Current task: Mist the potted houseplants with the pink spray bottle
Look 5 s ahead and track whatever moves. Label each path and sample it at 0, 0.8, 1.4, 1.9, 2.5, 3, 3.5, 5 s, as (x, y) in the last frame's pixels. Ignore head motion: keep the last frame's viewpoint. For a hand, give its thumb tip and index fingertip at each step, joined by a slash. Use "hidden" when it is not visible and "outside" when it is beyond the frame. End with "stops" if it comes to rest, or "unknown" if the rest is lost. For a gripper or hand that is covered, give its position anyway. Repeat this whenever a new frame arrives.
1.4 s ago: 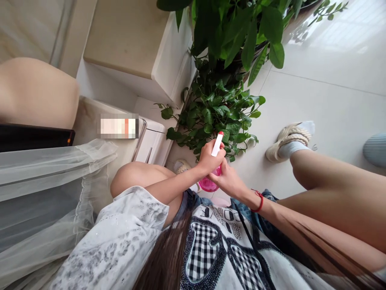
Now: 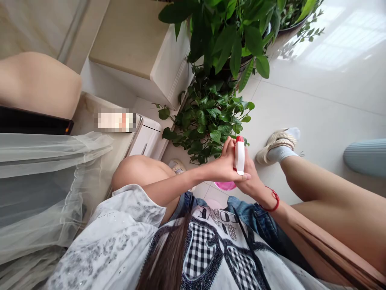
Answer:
pink spray bottle: (229, 177) (289, 139) (291, 141) (282, 140) (255, 137) (246, 160) (243, 166) (235, 175)
left hand: (257, 185)/(241, 139) (242, 185)/(243, 180) (236, 199)/(238, 196) (236, 201)/(239, 200) (231, 197)/(234, 200) (227, 199)/(230, 202) (216, 197)/(218, 198) (200, 190)/(202, 186)
right hand: (222, 165)/(226, 140) (274, 123)/(266, 118) (269, 119)/(269, 118) (263, 117)/(264, 115) (238, 118)/(238, 115) (235, 137)/(235, 137) (231, 143)/(234, 142) (220, 158)/(217, 156)

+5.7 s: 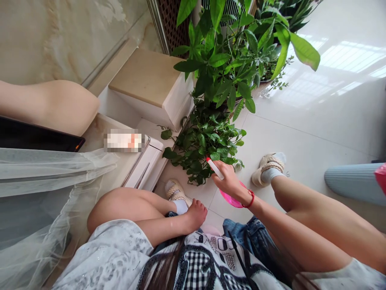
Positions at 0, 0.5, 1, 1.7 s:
pink spray bottle: (229, 192) (224, 190) (239, 200) (256, 202)
right hand: (215, 175)/(214, 174) (213, 172)/(213, 170) (225, 178)/(227, 176) (242, 181)/(242, 179)

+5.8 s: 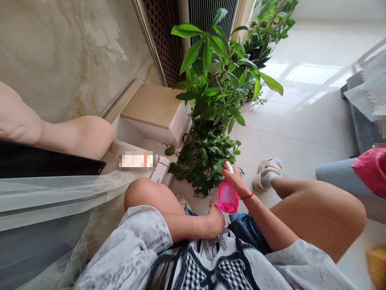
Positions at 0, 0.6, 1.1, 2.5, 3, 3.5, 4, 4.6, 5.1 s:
pink spray bottle: (227, 193) (222, 193) (220, 195) (218, 200) (224, 203) (228, 208) (228, 204) (227, 201) (215, 195)
right hand: (224, 172)/(226, 173) (217, 173)/(219, 175) (214, 177)/(216, 178) (213, 183)/(213, 182) (219, 187)/(218, 186) (223, 189)/(222, 189) (225, 186)/(226, 188) (224, 184)/(224, 185) (214, 182)/(215, 180)

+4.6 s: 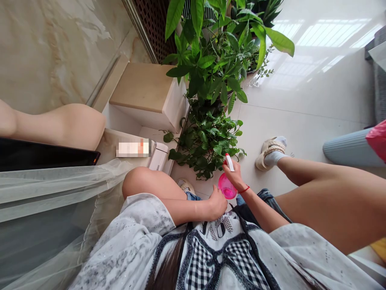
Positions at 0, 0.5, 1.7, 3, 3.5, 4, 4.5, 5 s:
pink spray bottle: (228, 182) (216, 177) (212, 175) (224, 178) (218, 179) (204, 169) stops
left hand: (222, 205)/(221, 202) (222, 203)/(221, 201) (222, 201)/(220, 198) (221, 179)/(215, 162) (221, 165)/(222, 158) (212, 158)/(213, 154) (206, 153)/(207, 150) (206, 151)/(207, 152)
right hand: (224, 166)/(225, 167) (214, 165)/(215, 163) (211, 160)/(212, 161) (218, 159)/(220, 160) unknown

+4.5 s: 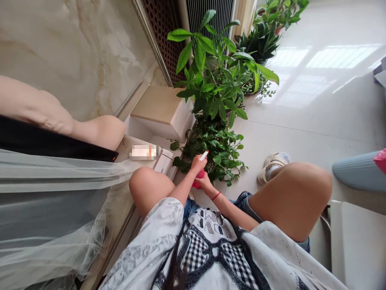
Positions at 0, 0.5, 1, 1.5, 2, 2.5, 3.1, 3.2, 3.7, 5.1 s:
pink spray bottle: (199, 175) (200, 176) (202, 177) (203, 178) (214, 183) (226, 182) (232, 184) (233, 183) (232, 180) (224, 184)
left hand: (205, 162)/(207, 159) (206, 160)/(207, 161) (207, 162)/(209, 162) (210, 165)/(213, 164) (219, 167)/(219, 165) (227, 165)/(226, 164) (230, 168)/(230, 167) (231, 167)/(230, 165) (230, 165)/(229, 162) (229, 166)/(226, 167)
right hand: (190, 177)/(196, 174) (193, 176)/(196, 174) (199, 186)/(201, 182) (224, 234)/(219, 231) (223, 228)/(215, 225) (217, 223)/(211, 222) (216, 222)/(210, 219) (217, 222)/(212, 220) (215, 221)/(209, 219) (215, 224)/(212, 219)

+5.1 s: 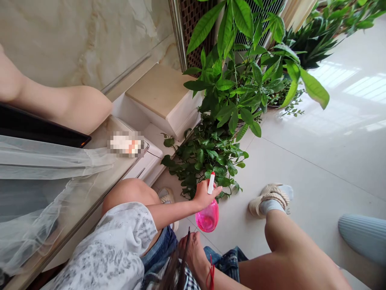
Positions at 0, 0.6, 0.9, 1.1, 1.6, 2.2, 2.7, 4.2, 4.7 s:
pink spray bottle: (207, 212) (200, 212) (196, 211) (193, 209) (190, 206) (188, 206) (188, 207) (189, 198) (190, 205)
left hand: (221, 190)/(216, 191) (212, 188)/(209, 191) (209, 187)/(206, 192) (207, 187)/(205, 190) (205, 185)/(202, 188) (204, 186)/(201, 188) (201, 185)/(201, 187) (201, 177)/(201, 180) (203, 185)/(202, 185)
right hand: (185, 248)/(183, 240) (186, 248)/(184, 242) (199, 253)/(201, 253) (204, 239)/(203, 235) (200, 226)/(201, 224) (190, 228)/(190, 221) (187, 229)/(184, 213) (188, 231)/(188, 227) (186, 232)/(186, 219)

